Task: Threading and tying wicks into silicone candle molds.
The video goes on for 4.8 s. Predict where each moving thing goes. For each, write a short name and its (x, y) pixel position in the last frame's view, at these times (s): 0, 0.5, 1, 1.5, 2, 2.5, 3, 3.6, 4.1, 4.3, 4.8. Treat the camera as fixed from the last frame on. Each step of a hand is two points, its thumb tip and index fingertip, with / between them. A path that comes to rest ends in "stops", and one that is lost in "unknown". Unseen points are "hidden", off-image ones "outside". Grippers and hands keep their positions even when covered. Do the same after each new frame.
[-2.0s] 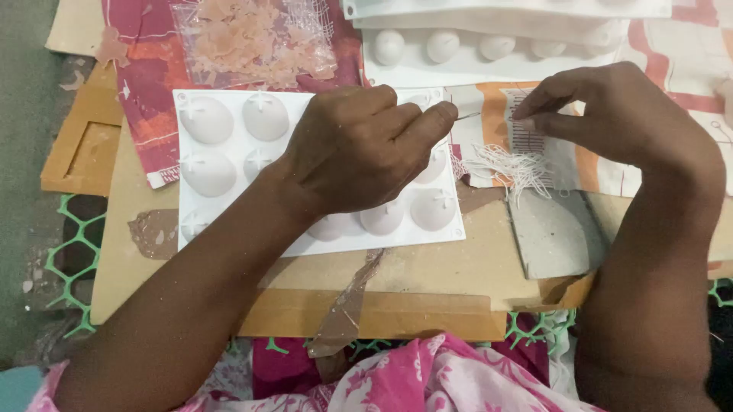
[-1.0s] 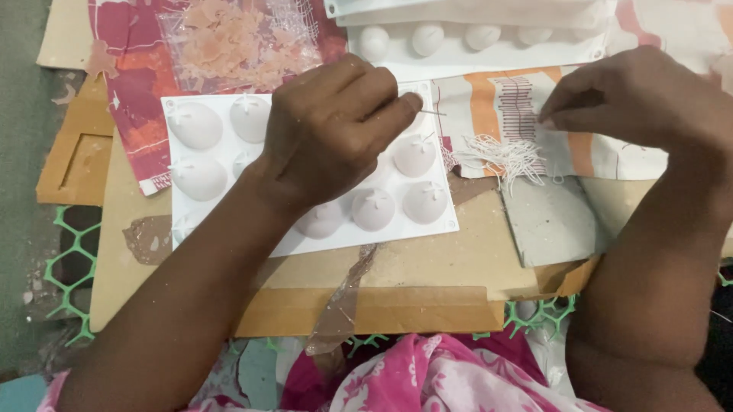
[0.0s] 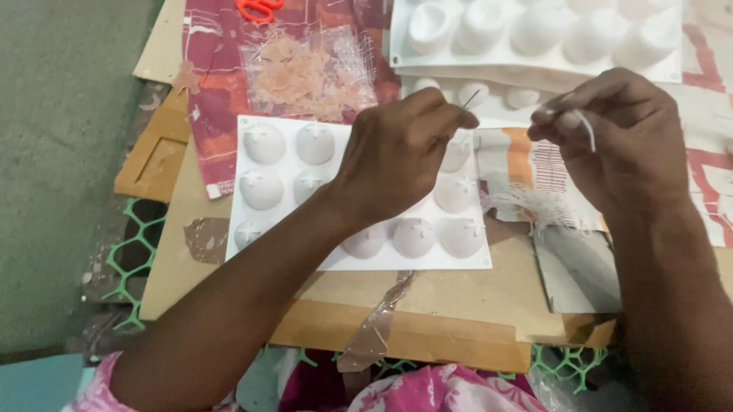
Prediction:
long metal needle: (465, 105) (422, 162) (441, 131) (444, 120) (465, 119) (473, 108) (473, 124) (469, 136) (466, 144) (465, 147) (465, 132)
short white wick: (585, 125) (499, 138) (512, 142) (494, 137) (492, 169) (500, 139) (500, 152) (495, 156) (483, 151) (481, 152) (479, 126)
left hand: (450, 129)/(470, 120) (464, 140)/(456, 118) (473, 143)/(468, 123) (463, 134)/(457, 127) (467, 149)/(463, 137) (459, 140)/(456, 126) (471, 154)/(464, 127) (462, 146)/(468, 130) (441, 149)/(462, 127) (451, 165)/(459, 138) (445, 145)/(452, 116)
right hand: (563, 119)/(564, 118) (493, 135)/(498, 126) (504, 137)/(511, 134) (501, 120)/(503, 110) (482, 146)/(472, 145) (505, 118)/(501, 112) (500, 120)/(495, 122) (495, 125)/(488, 126) (487, 124)/(486, 119) (484, 124)/(483, 117) (511, 97)/(481, 94)

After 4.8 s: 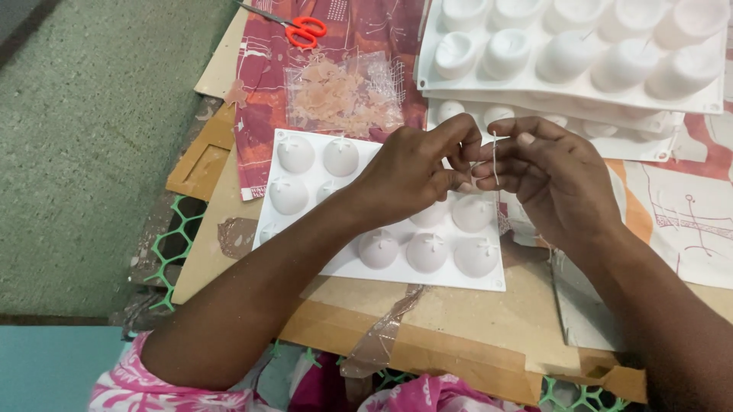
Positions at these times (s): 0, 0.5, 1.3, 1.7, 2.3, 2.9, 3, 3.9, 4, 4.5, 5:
white silicone mold with fifteen pointed domes: (381, 209) (381, 209) (381, 209) (381, 209) (381, 209) (381, 209) (381, 209) (381, 209) (381, 209) (370, 212) (377, 194)
long metal needle: (481, 164) (509, 146) (494, 166) (493, 181) (469, 167) (472, 180) (473, 185) (451, 201) (450, 202) (426, 209) (427, 183)
short white wick: (495, 158) (577, 117) (547, 129) (529, 151) (508, 158) (515, 167) (523, 168) (488, 192) (485, 195) (445, 212) (443, 176)
left hand: (461, 175)/(467, 148) (460, 127)/(432, 47) (437, 169)/(431, 164) (427, 188)/(424, 178) (419, 174)/(413, 164) (411, 162)/(408, 155) (419, 181)/(409, 175) (410, 207)/(408, 205) (409, 207)/(407, 206) (407, 212)/(401, 210) (383, 143)/(379, 138)
right hand: (526, 132)/(497, 128) (559, 125)/(564, 124) (538, 132)/(544, 137) (520, 155)/(523, 154) (503, 157)/(509, 155) (505, 164)/(508, 163) (514, 166)/(520, 163) (482, 188)/(487, 181) (478, 188)/(488, 183) (451, 207)/(453, 194) (493, 190)/(491, 190)

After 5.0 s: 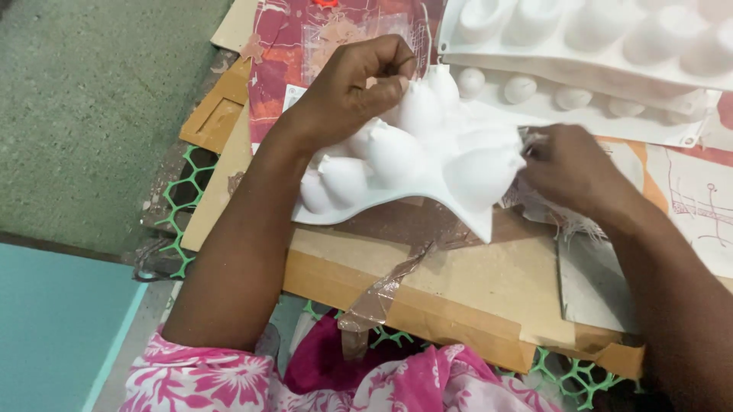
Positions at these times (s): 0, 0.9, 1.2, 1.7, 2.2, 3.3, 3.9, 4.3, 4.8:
white silicone mold with fifteen pointed domes: (395, 149) (391, 157) (400, 160) (406, 160) (406, 162) (409, 162) (385, 176) stops
long metal needle: (448, 140) (452, 99) (448, 101) (456, 95) (458, 97) hidden hidden (495, 146) (451, 142)
short white wick: (466, 133) (468, 72) (457, 69) (460, 65) (465, 77) (449, 80) hidden hidden hidden
left hand: (410, 90)/(405, 86) (418, 119)/(411, 110) (417, 131)/(412, 117) (415, 124)/(409, 111) (417, 138)/(410, 127) (420, 128)/(413, 113) (434, 143)/(425, 133) (475, 145)/(487, 130) (465, 101)/(453, 91)
right hand: (512, 157)/(509, 158) (471, 170)/(462, 156) (481, 192)/(475, 177) (492, 257)/(488, 241) (499, 272)/(496, 254) (503, 210)/(500, 188) (596, 150)/(602, 147) (527, 157)/(529, 151) (567, 161)/(567, 147)

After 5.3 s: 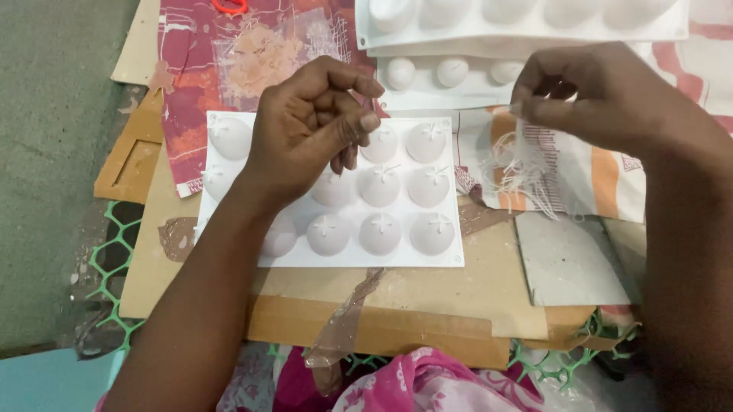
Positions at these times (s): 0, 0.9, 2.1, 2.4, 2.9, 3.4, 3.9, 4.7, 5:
long metal needle: (349, 143) (456, 150) (452, 125) (462, 113) (474, 90) hidden hidden hidden hidden
short white wick: (519, 132) (509, 151) (501, 145) (508, 146) (502, 115) (497, 120) (490, 122) stops
left hand: (372, 109)/(371, 103) (490, 126)/(481, 107) (478, 119)/(472, 107) (481, 112)/(472, 106) (489, 136)/(460, 114) (490, 140)/(461, 116) (487, 138)/(455, 123) stops
right hand: (521, 123)/(523, 114) (505, 126)/(496, 103) (487, 117)/(472, 108) (492, 109)/(483, 107) (502, 80)/(498, 76) (494, 90)/(491, 89) (492, 94)/(489, 89) stops

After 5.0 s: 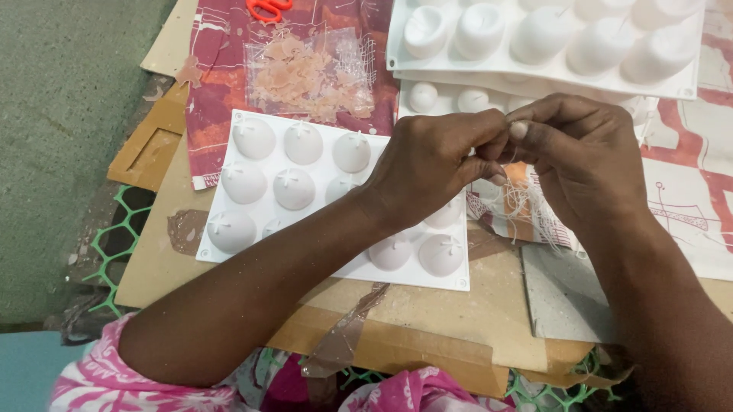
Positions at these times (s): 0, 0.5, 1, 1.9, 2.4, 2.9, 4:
short white wick: (514, 154) (513, 154) (516, 143) (516, 141) (513, 141) (509, 141) (517, 108)
right hand: (518, 128)/(514, 123) (520, 131)/(514, 122) (521, 121)/(517, 104) (523, 117)/(514, 116) (519, 117)/(513, 117) (517, 118)/(509, 116) (517, 125)/(506, 112)

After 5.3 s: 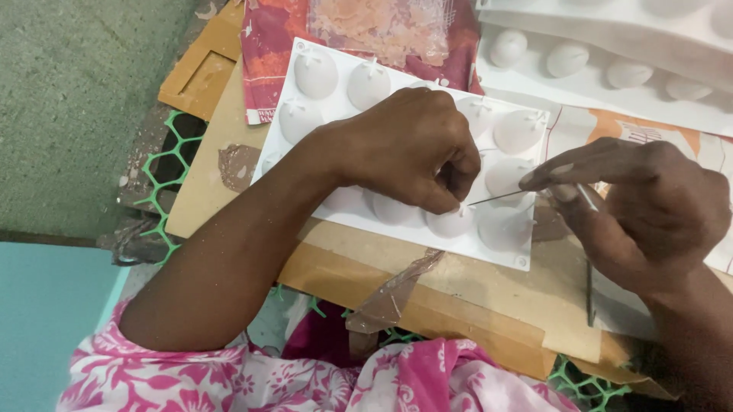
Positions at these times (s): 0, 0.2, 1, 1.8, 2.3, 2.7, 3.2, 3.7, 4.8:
white silicone mold with fifteen pointed domes: (401, 157) (401, 157) (422, 143) (416, 139) (417, 152) (426, 144) (414, 156) (446, 180) (431, 150)
long metal needle: (510, 193) (493, 197) hidden hidden hidden hidden (539, 276) (486, 301) hidden
short white wick: (585, 196) (540, 200) (469, 91) (463, 81) (467, 119) (475, 128) hidden hidden hidden
left hand: (443, 197)/(447, 194) (442, 197)/(445, 194) (445, 110)/(442, 115) (444, 121)/(437, 114) (444, 145)/(439, 133) (451, 149)/(449, 140) (445, 169)/(441, 159) (500, 345)/(497, 325) (451, 141)/(443, 133)
right hand: (562, 177)/(577, 170) (528, 188)/(533, 179) (477, 219)/(463, 186) (471, 154)/(469, 137) (496, 238)/(485, 237) (466, 209)/(469, 191) (563, 319)/(564, 303) (490, 348)/(488, 329) (495, 230)/(504, 213)

